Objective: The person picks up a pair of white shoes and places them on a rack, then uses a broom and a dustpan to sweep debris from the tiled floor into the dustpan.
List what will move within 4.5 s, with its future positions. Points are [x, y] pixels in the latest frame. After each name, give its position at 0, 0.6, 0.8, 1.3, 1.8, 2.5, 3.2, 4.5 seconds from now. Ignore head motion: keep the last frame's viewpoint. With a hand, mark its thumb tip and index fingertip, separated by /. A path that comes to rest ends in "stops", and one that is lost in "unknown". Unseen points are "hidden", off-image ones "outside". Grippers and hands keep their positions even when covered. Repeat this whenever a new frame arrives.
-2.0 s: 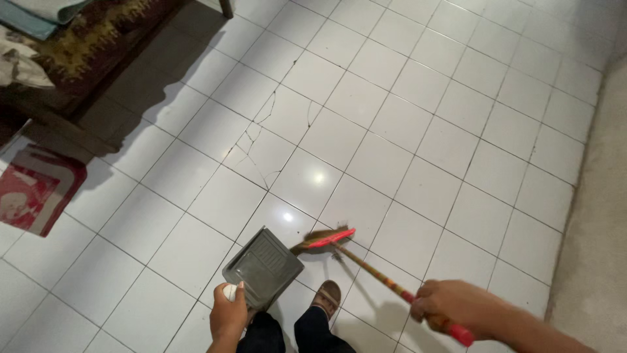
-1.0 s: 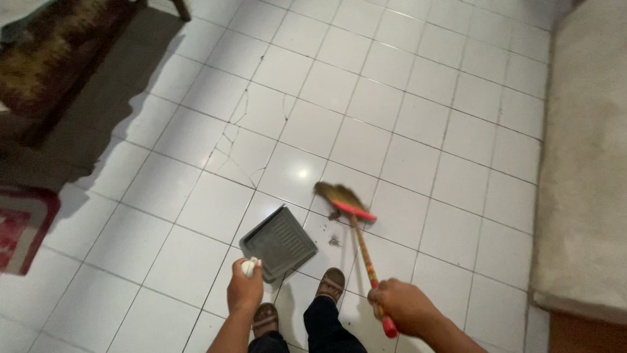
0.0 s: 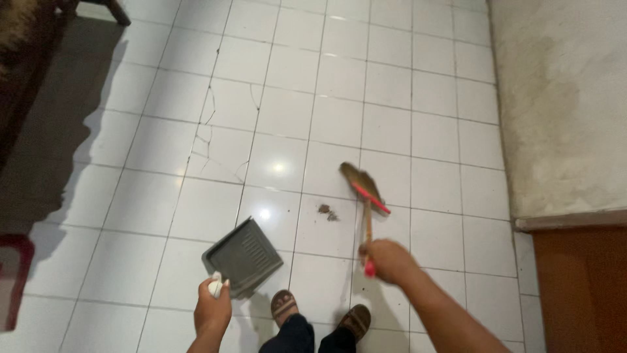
straw broom with red trim: [367, 202] [343, 229] [344, 198] [327, 196] [317, 212] [310, 231] [382, 205] [470, 248]
gray long-handled dustpan: [242, 257] [259, 250] [257, 252] [250, 258] [249, 259] [248, 264] [277, 263] [321, 263]
left hand: [227, 282]/[214, 282] [234, 276]/[222, 274] [234, 278]/[222, 276] [234, 287]/[222, 286] [233, 282]/[220, 281] [227, 286]/[215, 286] [255, 290]/[242, 291] [296, 282]/[281, 278]
right hand: [369, 261]/[365, 255] [395, 270]/[392, 271] [376, 234]/[377, 233] [356, 273]/[352, 271] [377, 259]/[371, 257] [404, 313]/[395, 314] [394, 269]/[395, 263] [452, 287]/[450, 280]

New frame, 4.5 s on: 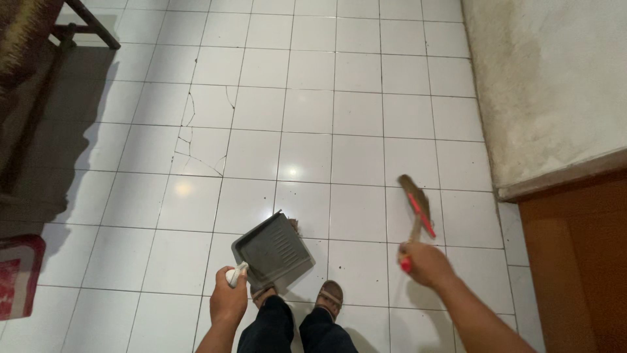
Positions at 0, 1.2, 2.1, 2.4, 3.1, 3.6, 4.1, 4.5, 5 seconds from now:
straw broom with red trim: [418, 219] [400, 254] [448, 320] [435, 330] [490, 351] outside [466, 346] outside [429, 324]
gray long-handled dustpan: [271, 251] [268, 252] [272, 261] [283, 267] [328, 267] [333, 268] [335, 274] [340, 273] [331, 270]
left hand: [243, 271]/[232, 270] [232, 269]/[223, 264] [239, 266]/[228, 258] [245, 274]/[234, 268] [287, 266]/[275, 258] [290, 266]/[277, 258] [295, 272]/[282, 263] [296, 276]/[282, 265] [293, 281]/[277, 270]
right hand: [404, 260]/[403, 254] [374, 289]/[377, 289] [451, 347]/[452, 347] [404, 344]/[404, 340] outside outside outside outside [391, 351]/[392, 346]

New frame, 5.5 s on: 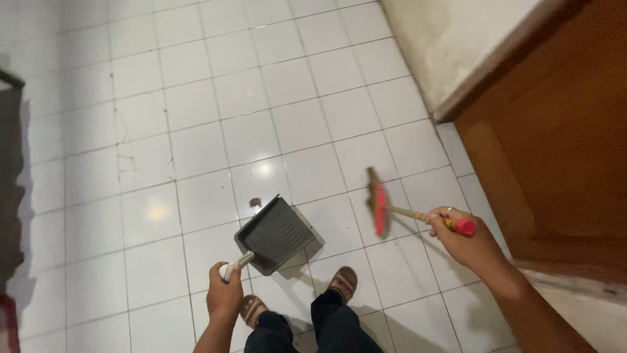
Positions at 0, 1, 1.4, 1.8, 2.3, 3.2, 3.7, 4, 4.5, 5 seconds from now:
straw broom with red trim: [386, 207] [259, 221] [326, 234] [217, 248] [229, 211] [189, 186] [193, 170] [206, 194] [143, 213] [161, 227]
gray long-handled dustpan: [273, 234] [174, 271] [160, 291] [160, 296] [162, 289] [175, 288] [179, 279] [186, 285] [183, 292] [175, 306]
left hand: [236, 266]/[225, 266] [147, 295]/[141, 295] [139, 310]/[133, 312] [145, 315]/[139, 316] [151, 315]/[143, 315] [165, 313]/[153, 317] [178, 316]/[165, 322] [180, 314]/[170, 321] [176, 323]/[167, 334] [166, 341]/[157, 352]
right hand: [432, 222]/[426, 225] [308, 232]/[310, 236] [323, 259]/[331, 259] [235, 230]/[240, 236] [281, 177]/[283, 189] [232, 158]/[240, 160] [236, 207]/[236, 198] [282, 220]/[277, 216] [212, 190]/[216, 186] [247, 221]/[242, 219]

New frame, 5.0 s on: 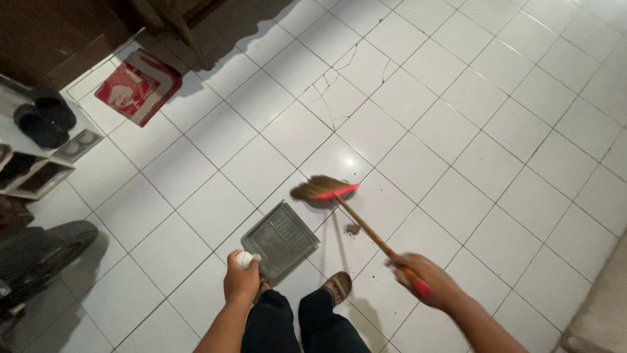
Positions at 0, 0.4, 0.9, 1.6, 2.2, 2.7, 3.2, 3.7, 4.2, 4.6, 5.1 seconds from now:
straw broom with red trim: [339, 199] [380, 221] [302, 176] [371, 229] [355, 225] [368, 178] [267, 92] [208, 29] [214, 27] [217, 28] [228, 31]
gray long-handled dustpan: [279, 242] [275, 238] [268, 236] [202, 258] [177, 251] [181, 243] [161, 150] [148, 90] [157, 74] [173, 73] [186, 71]
left hand: [257, 258]/[242, 253] [259, 254]/[244, 248] [245, 263]/[229, 261] [181, 279]/[165, 278] [149, 277]/[134, 280] [146, 249]/[134, 251] [120, 143]/[121, 151] [92, 69]/[86, 73] [130, 44]/[126, 42] [147, 42]/[142, 42] [150, 29]/[145, 39]
right hand: [395, 272]/[389, 262] [457, 283]/[454, 275] [345, 223]/[346, 219] [403, 252]/[406, 248] [343, 208]/[349, 207] [356, 120]/[360, 125] outside/[269, 3] outside outside outside outside

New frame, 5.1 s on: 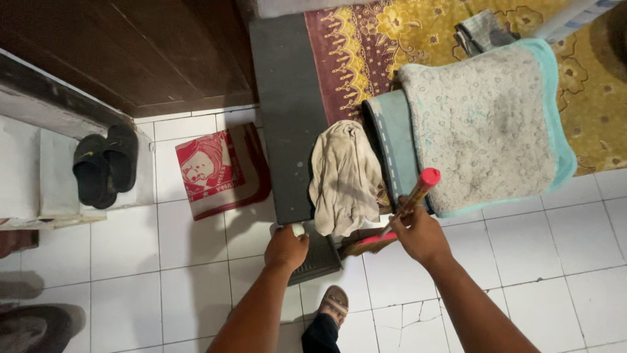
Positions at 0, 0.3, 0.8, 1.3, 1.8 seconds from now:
straw broom with red trim: [385, 232] [387, 231] [383, 254] stops
left hand: [306, 235]/[294, 229] [303, 232]/[292, 226] [297, 234]/[274, 211] [225, 267]/[204, 247] [154, 272]/[147, 260]
right hand: [392, 219]/[405, 202] [393, 225]/[412, 199] [394, 249]/[425, 227] [325, 288]/[319, 282] [287, 252]/[297, 245]

